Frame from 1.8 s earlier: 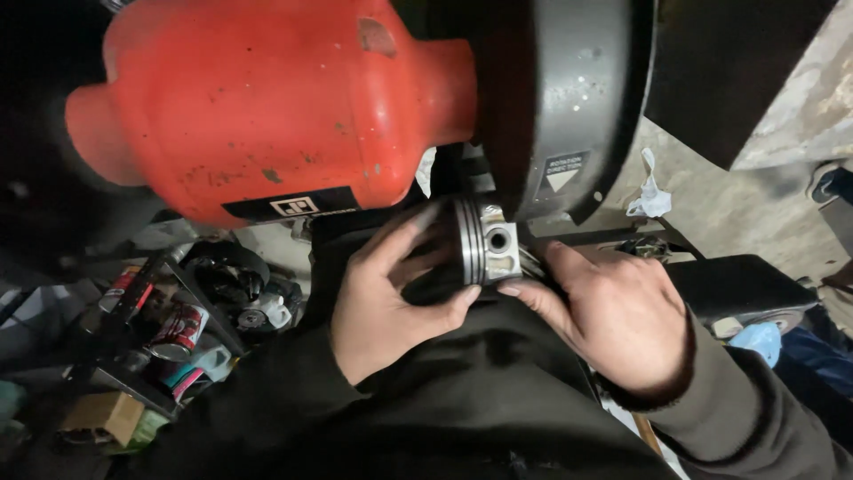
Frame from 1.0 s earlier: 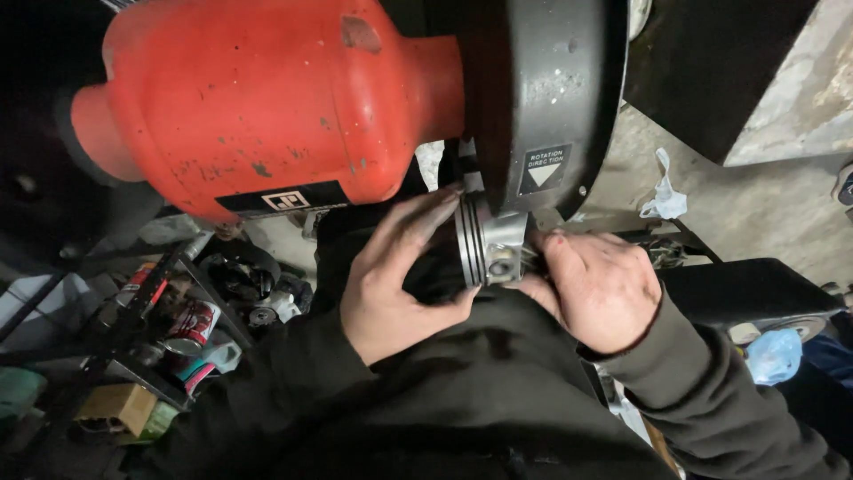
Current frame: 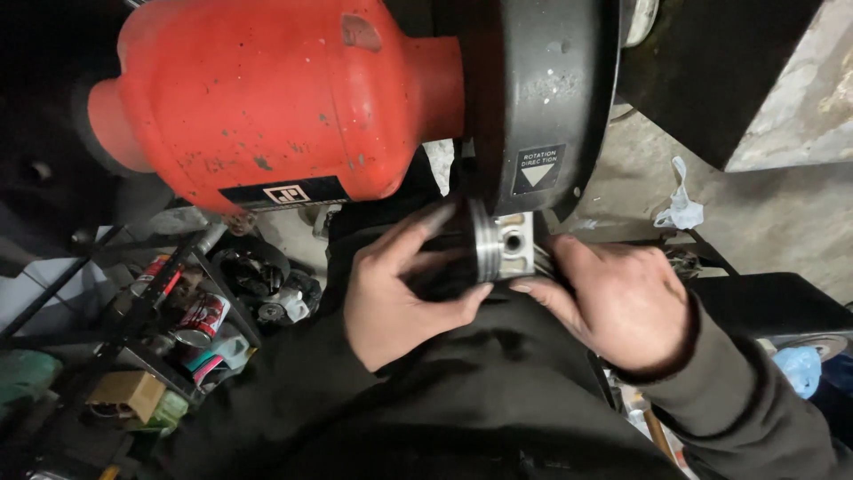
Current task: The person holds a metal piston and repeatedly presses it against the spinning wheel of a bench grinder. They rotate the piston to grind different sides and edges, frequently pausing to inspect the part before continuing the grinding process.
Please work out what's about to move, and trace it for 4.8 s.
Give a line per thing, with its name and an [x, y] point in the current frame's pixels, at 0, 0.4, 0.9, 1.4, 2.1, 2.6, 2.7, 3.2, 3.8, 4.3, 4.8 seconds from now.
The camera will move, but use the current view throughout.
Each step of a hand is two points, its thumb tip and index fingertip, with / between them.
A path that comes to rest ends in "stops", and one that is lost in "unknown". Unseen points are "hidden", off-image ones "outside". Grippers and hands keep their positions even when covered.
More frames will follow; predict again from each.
silver metal piston with connecting rod: [501, 241] [523, 232] [539, 231] [529, 231] [488, 232] [514, 252] [536, 270] [581, 275] [546, 238] stops
left hand: [482, 291]/[457, 201] [495, 277]/[472, 202] [508, 272]/[493, 209] [497, 273]/[481, 205] [477, 281]/[457, 194] [485, 293]/[475, 243] [499, 296]/[507, 278] [525, 310]/[560, 282] [533, 287]/[520, 196] [529, 286]/[517, 202] [528, 285]/[513, 199]
right hand: [522, 288]/[565, 258] [539, 274]/[569, 242] [551, 266]/[576, 250] [542, 264]/[573, 248] [526, 273]/[558, 235] [545, 265]/[565, 234] [565, 254]/[571, 239] [568, 290]/[578, 222] [558, 275]/[581, 213] [554, 280]/[575, 221] [550, 282]/[573, 220]

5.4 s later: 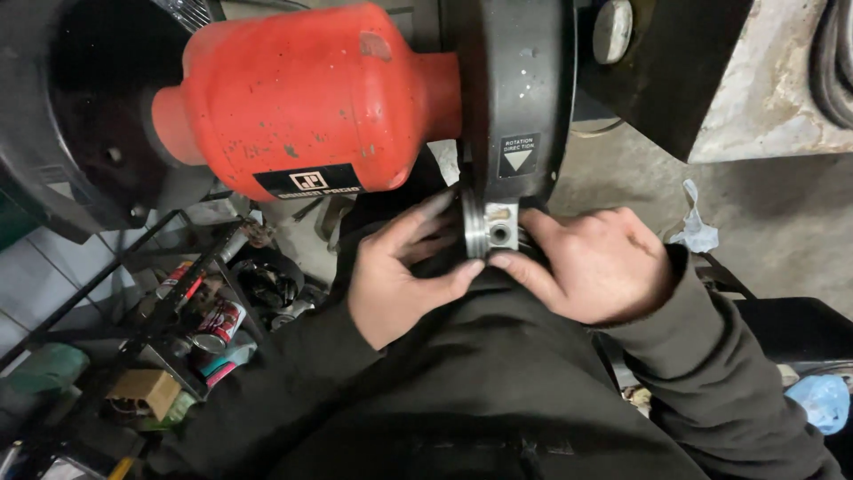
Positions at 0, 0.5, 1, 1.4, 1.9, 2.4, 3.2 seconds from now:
silver metal piston with connecting rod: [490, 224] [471, 231] [523, 303] [549, 341] [548, 330] [525, 297] [554, 350]
left hand: [470, 273]/[452, 193] [462, 281]/[437, 187] [486, 364]/[496, 258] [478, 385]/[533, 350] [469, 354]/[536, 370] [499, 360]/[511, 255] [480, 374]/[539, 363]
right hand: [498, 262]/[522, 220] [489, 275]/[524, 212] [518, 306]/[540, 242] [566, 308]/[565, 254] [561, 363]/[581, 222] [568, 333]/[578, 240] [550, 413]/[523, 264]

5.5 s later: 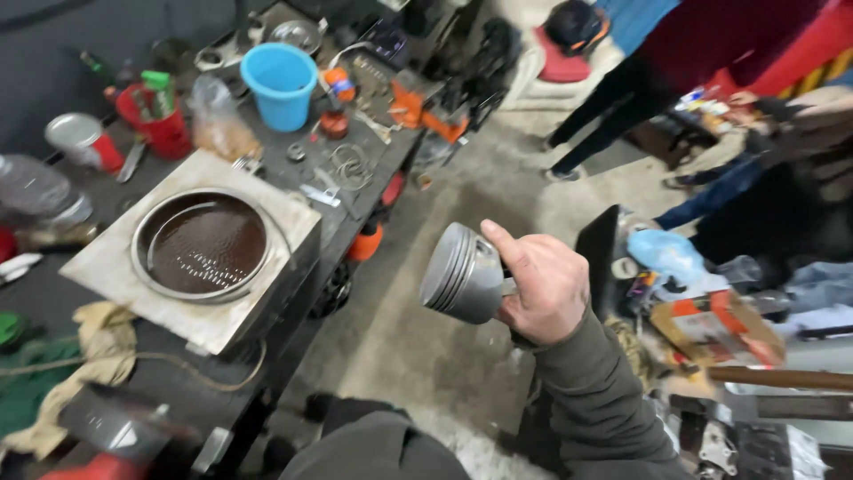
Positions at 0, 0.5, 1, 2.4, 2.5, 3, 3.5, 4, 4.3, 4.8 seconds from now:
silver metal piston with connecting rod: [464, 275] [397, 313] [244, 425] [178, 464] [188, 468] [205, 469] [210, 478] [228, 473] [206, 475] [203, 471]
right hand: [485, 281]/[485, 225] [400, 334]/[381, 262] [279, 448]/[260, 406] [183, 459]/[192, 437] [214, 463]/[229, 447] outside/[238, 430] [231, 479]/[227, 447] [258, 471]/[264, 438] [266, 476]/[275, 430] outside/[245, 435]

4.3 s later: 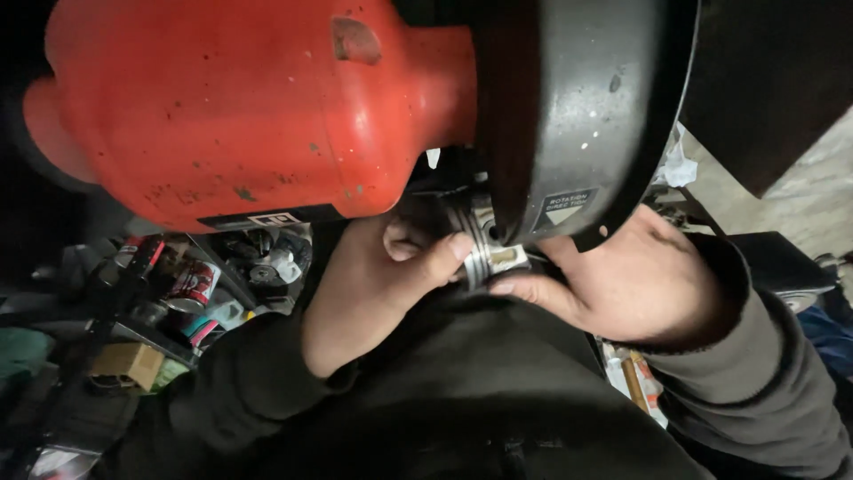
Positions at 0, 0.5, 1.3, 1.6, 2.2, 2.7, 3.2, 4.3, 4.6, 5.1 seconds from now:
silver metal piston with connecting rod: [488, 244] [501, 249] [521, 258] [493, 248] [505, 249] [501, 246] [474, 238] [523, 248] [495, 237] [501, 236]
left hand: [465, 245]/[462, 234] [475, 259]/[463, 218] [489, 260]/[465, 208] [467, 253]/[450, 212] [473, 254]/[453, 208] [477, 267]/[456, 207] [459, 275]/[437, 194] [493, 285]/[465, 180] [475, 284]/[457, 182] [481, 262]/[458, 191]
right hand: [523, 299]/[540, 245] [504, 299]/[543, 245] [516, 298]/[554, 239] [503, 303]/[536, 250] [506, 297]/[539, 234] [508, 297]/[544, 222] [501, 296]/[533, 228] [507, 285]/[543, 221] [498, 282]/[526, 217] [494, 286]/[536, 219]

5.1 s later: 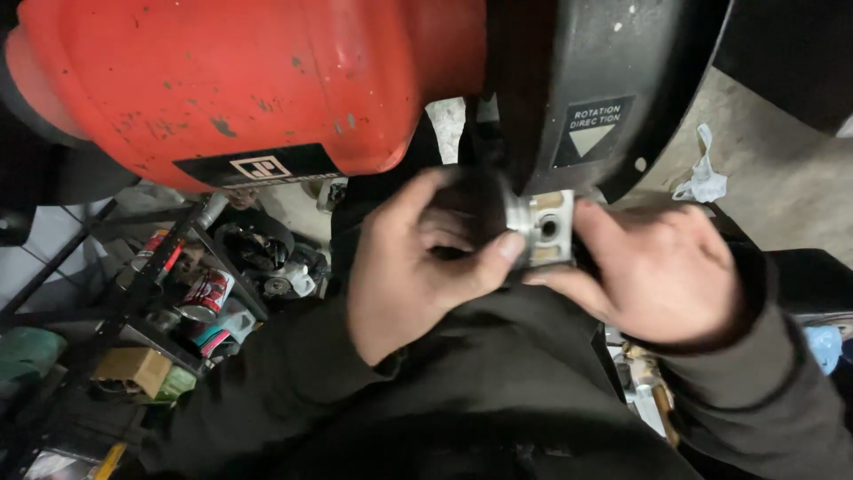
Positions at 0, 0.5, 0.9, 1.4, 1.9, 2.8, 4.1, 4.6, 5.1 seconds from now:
silver metal piston with connecting rod: [533, 227] [544, 244] [540, 244] [539, 241] [508, 233] [487, 224] [612, 247] [587, 228] [584, 230]
left hand: [514, 250]/[487, 183] [500, 223]/[503, 251] [492, 216]/[502, 242] [492, 213]/[499, 250] [475, 232]/[477, 223] [478, 253]/[463, 187] [590, 324]/[570, 201] [569, 278]/[532, 187] [563, 247]/[541, 204]
right hand: [529, 279]/[568, 210] [556, 284]/[587, 226] [553, 279]/[596, 235] [559, 280]/[592, 246] [542, 294]/[574, 212] [509, 278]/[552, 218] [610, 303]/[635, 221] [597, 276]/[608, 216] [600, 267]/[624, 230]

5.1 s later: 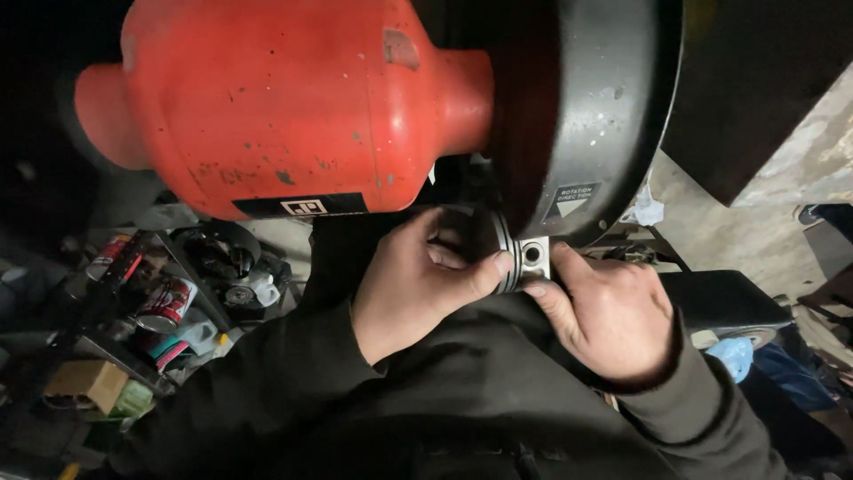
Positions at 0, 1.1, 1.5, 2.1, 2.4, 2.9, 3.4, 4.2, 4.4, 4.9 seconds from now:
silver metal piston with connecting rod: [517, 255] [508, 256] [498, 247] [511, 250] [512, 248] [490, 239] [520, 249] [521, 235] [532, 237] [513, 238]
left hand: [500, 267]/[485, 232] [479, 224]/[492, 253] [476, 223]/[483, 257] [480, 227]/[488, 247] [484, 231]/[488, 242] [471, 232]/[480, 238] [499, 233]/[496, 241] [504, 243]/[494, 225] [515, 237]/[504, 215] [497, 243]/[491, 221]
right hand: [528, 285]/[548, 257] [531, 256]/[569, 279] [518, 256]/[542, 260] [518, 263]/[543, 259] [520, 266]/[555, 258] [510, 271]/[528, 247] [527, 270]/[548, 249] [528, 275]/[547, 235] [535, 268]/[559, 243] [528, 276]/[544, 233]

